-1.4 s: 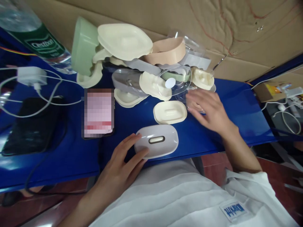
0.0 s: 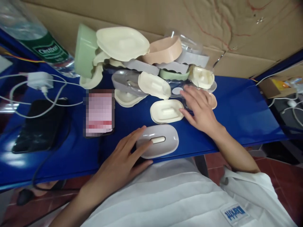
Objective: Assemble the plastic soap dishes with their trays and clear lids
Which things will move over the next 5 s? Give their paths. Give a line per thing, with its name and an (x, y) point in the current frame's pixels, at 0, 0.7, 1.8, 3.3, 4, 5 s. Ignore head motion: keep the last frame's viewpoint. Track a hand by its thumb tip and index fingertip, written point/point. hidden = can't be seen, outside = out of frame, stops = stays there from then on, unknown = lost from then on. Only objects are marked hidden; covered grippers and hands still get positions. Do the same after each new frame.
gray slotted soap dish: (158, 141) (162, 146) (166, 140) (201, 130) (230, 108) (230, 108)
clear lid with sticker: (182, 92) (158, 134) (166, 135) (203, 127) (233, 106) (233, 106)
cream oval tray: (154, 85) (154, 85) (154, 85) (154, 85) (154, 85) (160, 140)
left hand: (149, 158)/(152, 143) (149, 158)/(144, 132) (158, 153)/(162, 133) (152, 153)/(158, 135) (151, 149)/(157, 132) (153, 155)/(154, 151)
right hand: (180, 111)/(177, 93) (174, 134)/(161, 120) (173, 154)/(170, 139) (211, 143)/(212, 129) (173, 131)/(165, 119) (174, 121)/(168, 119)

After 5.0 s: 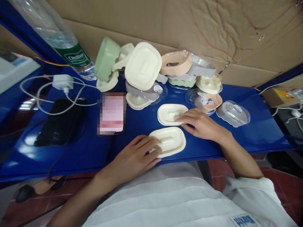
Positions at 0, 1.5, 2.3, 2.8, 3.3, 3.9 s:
clear lid with sticker: (196, 60) (196, 60) (201, 55) (175, 117) (177, 160) (182, 151)
left hand: (159, 156)/(161, 152) (157, 153)/(158, 152) (158, 153)/(158, 154) (158, 154)/(158, 153) (158, 153)/(160, 137) (159, 153)/(164, 138)
right hand: (180, 124)/(175, 122) (193, 104)/(194, 92) (209, 61)/(207, 52) (190, 117)/(182, 111) (178, 135)/(168, 138) (177, 135)/(174, 131)

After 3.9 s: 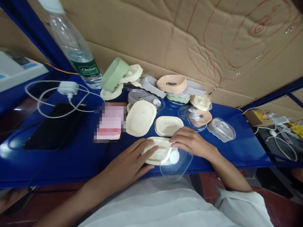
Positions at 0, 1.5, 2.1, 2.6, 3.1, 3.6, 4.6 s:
peach slotted soap dish: (172, 83) (176, 148) (159, 148) (160, 148) (163, 150) stops
clear lid with sticker: (176, 162) (173, 118) (173, 118) (173, 118) (185, 127) (165, 147) (163, 148)
left hand: (153, 164)/(159, 148) (149, 158)/(154, 140) (151, 162)/(154, 146) (150, 160)/(158, 152) (151, 164)/(160, 147) (151, 165)/(159, 146) (151, 161)/(161, 142)
right hand: (172, 145)/(170, 142) (186, 162)/(187, 156) (171, 161)/(167, 156) (171, 163)/(166, 153) (191, 144)/(190, 141) (180, 148)/(176, 142) (167, 166)/(170, 145)

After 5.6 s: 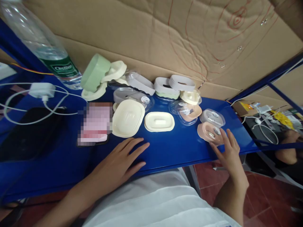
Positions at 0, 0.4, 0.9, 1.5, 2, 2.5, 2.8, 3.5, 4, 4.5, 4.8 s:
cream oval tray: (160, 122) (160, 122) (160, 122) (160, 125) (164, 125) (164, 125) (164, 125) (150, 154) (155, 146) stops
cream oval tray: (128, 118) (128, 118) (128, 118) (131, 118) (137, 130) (134, 125) (131, 124) (132, 122) stops
peach slotted soap dish: (209, 133) (206, 128) (212, 119) (216, 119) stops
clear lid with sticker: (211, 131) (208, 127) (215, 117) (218, 117) stops
gray slotted soap dish: (182, 83) (182, 83) (182, 83) (182, 83) (182, 83) (177, 96) (164, 121) (154, 137) (154, 146) stops
clear lid with sticker: (187, 113) (187, 113) (187, 113) (187, 113) (187, 113) (187, 113) (187, 113) (187, 113) (185, 113) (183, 113) (174, 115)
clear lid with sticker: (178, 108) (178, 108) (178, 108) (178, 108) (178, 108) (178, 108) (178, 108) (178, 108) (178, 108) (178, 108) (175, 122)
left hand: (143, 161)/(150, 144) (143, 161)/(148, 147) (144, 162)/(149, 147) (136, 146)/(138, 133) (131, 146)/(136, 143) (128, 143)/(133, 138) (126, 144)/(134, 137) (140, 157)/(150, 146) (143, 161)/(147, 154) stops
right hand: (212, 142)/(221, 129) (205, 136)/(211, 120) (207, 122)/(210, 109) (164, 139)/(157, 132) (178, 109)/(176, 96) (177, 108)/(173, 100) (166, 135)/(161, 126) (153, 159)/(151, 149) (172, 119)/(169, 109) (170, 122)/(167, 109) (171, 120)/(167, 109)

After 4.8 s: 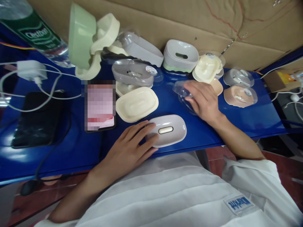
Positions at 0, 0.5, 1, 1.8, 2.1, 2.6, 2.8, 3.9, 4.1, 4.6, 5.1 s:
cream oval tray: (137, 105) (137, 105) (137, 105) (137, 105) (137, 105) (137, 105) (137, 104) (146, 125) (145, 129) (151, 118) (154, 118)
gray slotted soap dish: (166, 131) (164, 132) (163, 128) (160, 126) (161, 126) (239, 122) (238, 121) (232, 112) stops
clear lid with sticker: (188, 95) (168, 122) (163, 125) (161, 123) (162, 123) (244, 122) (244, 121) (237, 110) stops
clear lid with sticker: (189, 103) (194, 112) (195, 113) (195, 113) (195, 113) (195, 113) (195, 113) (195, 113) (194, 116) (192, 124) (190, 131)
peach slotted soap dish: (213, 88) (213, 88) (213, 88) (213, 88) (213, 88) (213, 88) (213, 88) (156, 111) (151, 115) (151, 118) (153, 119)
left hand: (155, 146)/(158, 138) (155, 146)/(157, 135) (151, 141)/(154, 127) (153, 142)/(150, 126) (154, 143)/(151, 125) (150, 137)/(154, 129) (148, 132)/(150, 121) (145, 133)/(152, 122) (145, 132)/(147, 121) (144, 133)/(146, 125) (146, 133)/(149, 127)
right hand: (184, 100)/(178, 87) (173, 140)/(162, 143) (169, 144)/(158, 137) (167, 138)/(154, 129) (168, 137)/(156, 129) (231, 132)/(251, 118) (232, 131)/(246, 117) (164, 123)/(153, 121) (158, 136)/(148, 126) (169, 135)/(157, 126) (176, 140)/(166, 120)

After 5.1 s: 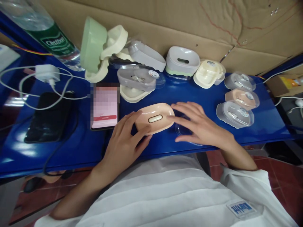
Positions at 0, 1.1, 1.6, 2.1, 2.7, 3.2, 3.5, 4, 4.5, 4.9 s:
clear lid with sticker: (189, 132) (162, 129) (162, 130) (162, 130) (162, 130) (163, 128) (163, 128) (163, 129) (162, 131) (161, 137)
peach slotted soap dish: (154, 119) (161, 133) (160, 133) (160, 133) (161, 133) (162, 131) (162, 131) (161, 132) (161, 134) (159, 140)
left hand: (147, 134)/(150, 127) (156, 147)/(147, 116) (156, 145)/(153, 119) (156, 145)/(153, 118) (156, 145)/(152, 118) (155, 143)/(152, 118) (156, 145)/(152, 118) (154, 144)/(153, 118) (156, 148)/(153, 119) (157, 154)/(157, 124)
right hand: (175, 141)/(167, 121) (168, 143)/(152, 130) (166, 142)/(149, 130) (165, 146)/(153, 129) (165, 147)/(152, 131) (166, 142)/(153, 127) (166, 146)/(155, 128) (167, 145)/(154, 129) (166, 148)/(154, 133) (166, 155)/(153, 141)

